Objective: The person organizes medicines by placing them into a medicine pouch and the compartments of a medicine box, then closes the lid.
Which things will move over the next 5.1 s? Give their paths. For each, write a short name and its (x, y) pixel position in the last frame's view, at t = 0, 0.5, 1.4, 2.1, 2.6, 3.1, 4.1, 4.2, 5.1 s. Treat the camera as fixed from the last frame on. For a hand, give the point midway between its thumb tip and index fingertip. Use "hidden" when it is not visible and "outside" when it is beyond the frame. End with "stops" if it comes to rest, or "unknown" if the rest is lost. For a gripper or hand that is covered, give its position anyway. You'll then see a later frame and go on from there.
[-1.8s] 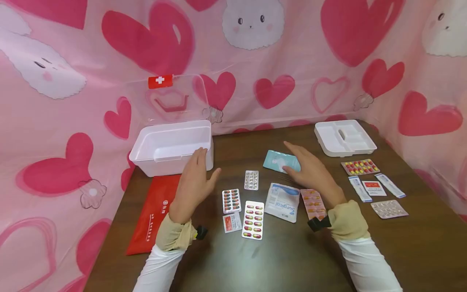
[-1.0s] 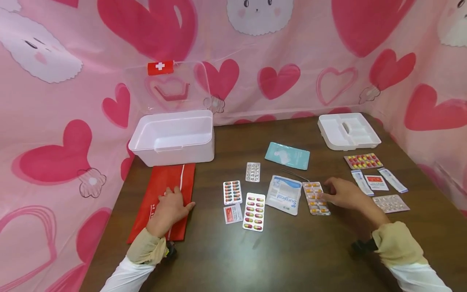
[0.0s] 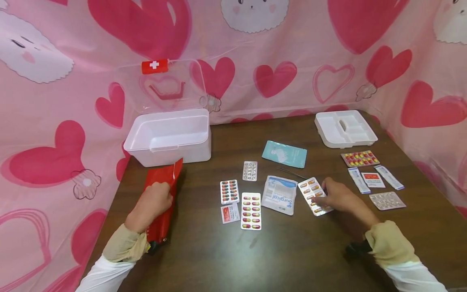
red zippered medicine pouch: (161, 203) (158, 198) (174, 190) (176, 190) (187, 187) (195, 184) stops
blister pack of orange capsules: (315, 196) (318, 199) (308, 192) (281, 181) (274, 183) (266, 182) (242, 181) (240, 180) (224, 174)
left hand: (167, 201) (157, 187) (162, 179) (162, 178) (175, 174) (187, 169) (193, 170) stops
right hand: (320, 199) (323, 200) (313, 192) (286, 181) (279, 183) (271, 181) (247, 182) (244, 180) (228, 173)

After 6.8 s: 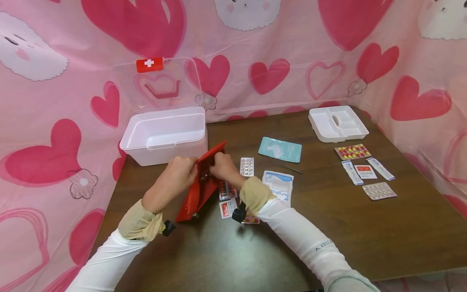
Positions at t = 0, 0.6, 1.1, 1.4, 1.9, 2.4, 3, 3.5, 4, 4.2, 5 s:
white and blue surgical packet: (277, 187) (277, 187) (277, 187) (277, 187) (276, 188) (276, 185) (277, 178) (274, 181) (274, 181) (273, 180) (259, 180)
right hand: (211, 168) (224, 165) (264, 171) (274, 179) (278, 185) (280, 178) (284, 177) (281, 180) (280, 180) (278, 179) (264, 179)

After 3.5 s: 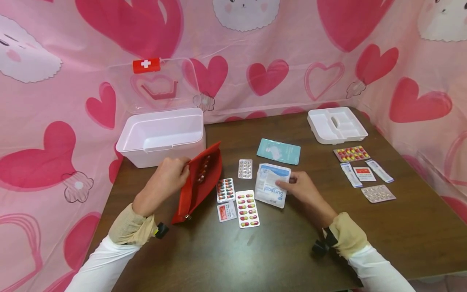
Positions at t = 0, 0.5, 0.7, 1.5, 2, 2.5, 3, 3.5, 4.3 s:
white and blue surgical packet: (272, 185) (272, 186) (270, 185) (256, 185) (246, 186) (237, 184) (225, 183) (218, 179) (209, 172)
right hand: (279, 182) (278, 182) (276, 181) (262, 182) (252, 181) (243, 180) (232, 177) (224, 173) (208, 169)

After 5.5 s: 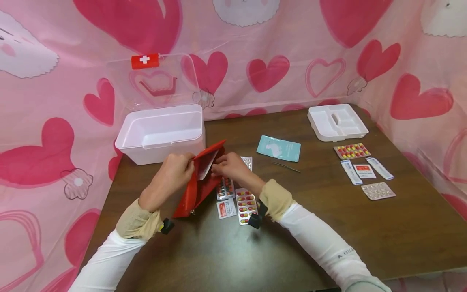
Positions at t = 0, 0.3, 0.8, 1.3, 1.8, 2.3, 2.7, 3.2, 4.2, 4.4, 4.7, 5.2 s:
teal sachet: (279, 148) (279, 148) (279, 148) (279, 148) (278, 148) (277, 149) (279, 148) (282, 147) (291, 141) (291, 142) (287, 146) (277, 153)
right hand: (212, 166) (229, 167) (256, 164) (274, 156) (280, 144) (278, 145) (282, 144) (286, 140) (296, 136) (296, 136) (292, 138) (282, 148)

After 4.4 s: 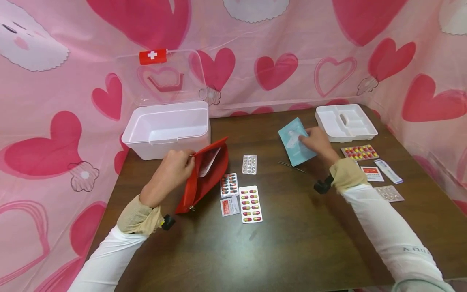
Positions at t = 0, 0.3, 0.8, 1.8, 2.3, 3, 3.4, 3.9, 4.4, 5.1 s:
white and blue surgical packet: (209, 162) (209, 163) (209, 162) (210, 162) (210, 162) (209, 164) (206, 168) hidden hidden (219, 156)
teal sachet: (297, 142) (293, 145) (282, 153) (264, 164) (254, 168) (236, 171) (226, 170) (216, 170) (210, 172) (207, 168)
right hand: (302, 135) (298, 138) (288, 148) (268, 160) (257, 164) (239, 165) (229, 164) (222, 163) (211, 168) (202, 179)

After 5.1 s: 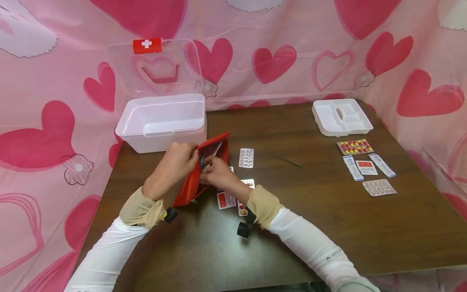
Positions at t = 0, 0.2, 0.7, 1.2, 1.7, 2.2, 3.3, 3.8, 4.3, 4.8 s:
small silver blister pack of tablets: (247, 157) (247, 157) (247, 157) (247, 157) (247, 157) (244, 158) (248, 159) (247, 159) (245, 160) (234, 162)
right hand: (198, 173) (201, 174) (200, 174) (232, 161) (248, 161) (246, 157) (250, 153) (251, 155) (248, 155) (236, 156)

